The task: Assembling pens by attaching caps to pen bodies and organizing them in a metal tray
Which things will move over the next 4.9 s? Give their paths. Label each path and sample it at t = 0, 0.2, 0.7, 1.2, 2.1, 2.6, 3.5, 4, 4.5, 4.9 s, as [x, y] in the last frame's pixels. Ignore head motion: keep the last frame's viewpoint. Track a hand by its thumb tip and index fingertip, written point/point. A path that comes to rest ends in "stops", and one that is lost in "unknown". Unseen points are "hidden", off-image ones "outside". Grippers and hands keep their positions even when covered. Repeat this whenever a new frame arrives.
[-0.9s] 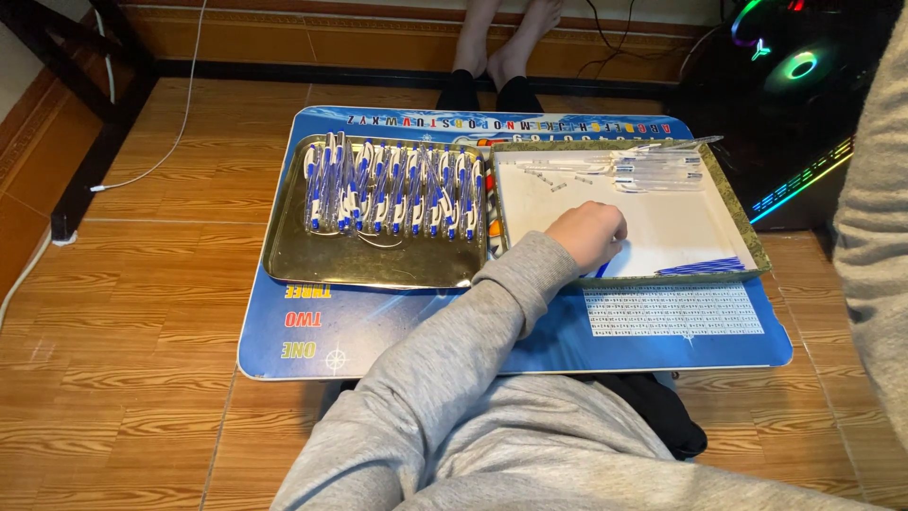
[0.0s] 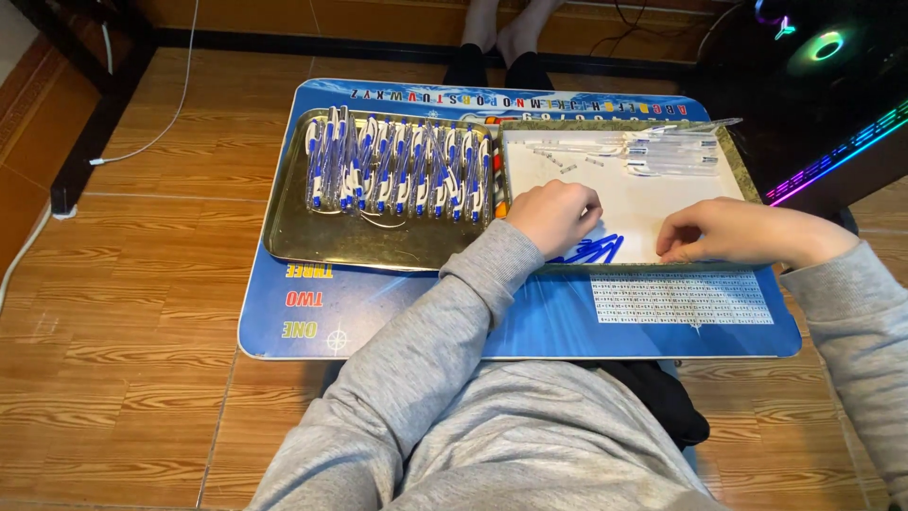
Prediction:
clear pen barrel with white grip: [670, 172] [670, 172] [658, 170] [648, 169] [594, 125] [541, 118] [538, 127] [536, 124] [525, 119] [526, 117]
left hand: [593, 211]/[592, 213] [594, 213]/[593, 214] [592, 214]/[591, 214] [593, 217]/[591, 216] [561, 125]/[558, 119] [540, 132]/[541, 114] [538, 138]/[537, 122] [536, 136]/[535, 120] [519, 130]/[530, 106] [514, 145]/[535, 96]
right hand: [670, 260]/[667, 259] [675, 267]/[672, 263] [657, 181]/[657, 161] [655, 170]/[659, 163] [617, 133]/[603, 124] [547, 189]/[543, 171] [533, 199]/[544, 193] [541, 165]/[542, 161] [540, 161]/[538, 161] [550, 136]/[541, 118]

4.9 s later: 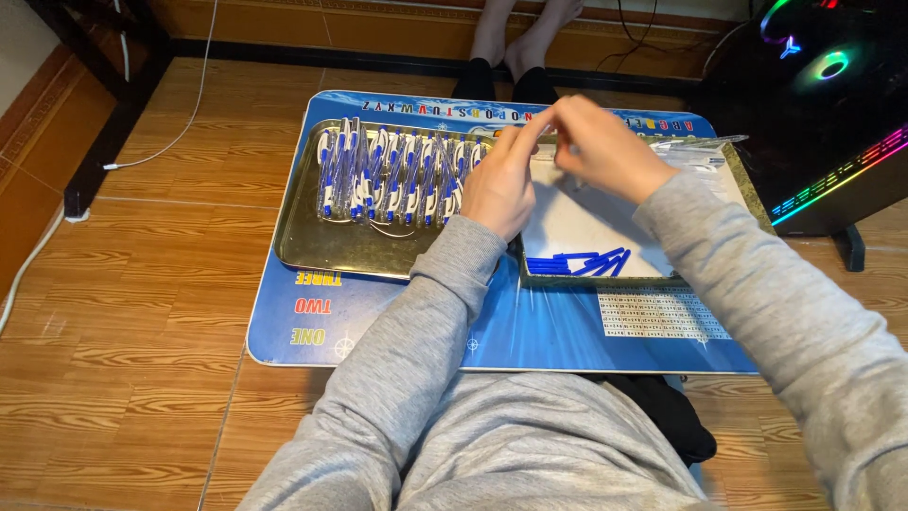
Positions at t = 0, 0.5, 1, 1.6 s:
clear pen barrel with white grip: [538, 129] [531, 145] [532, 148] [532, 155]
left hand: [524, 156]/[546, 109] [545, 145]/[538, 135] [554, 148]/[552, 139] [555, 150]/[554, 141]
right hand: [560, 148]/[552, 130] [566, 127]/[571, 99] [573, 135]/[565, 105] [656, 259]/[653, 247]

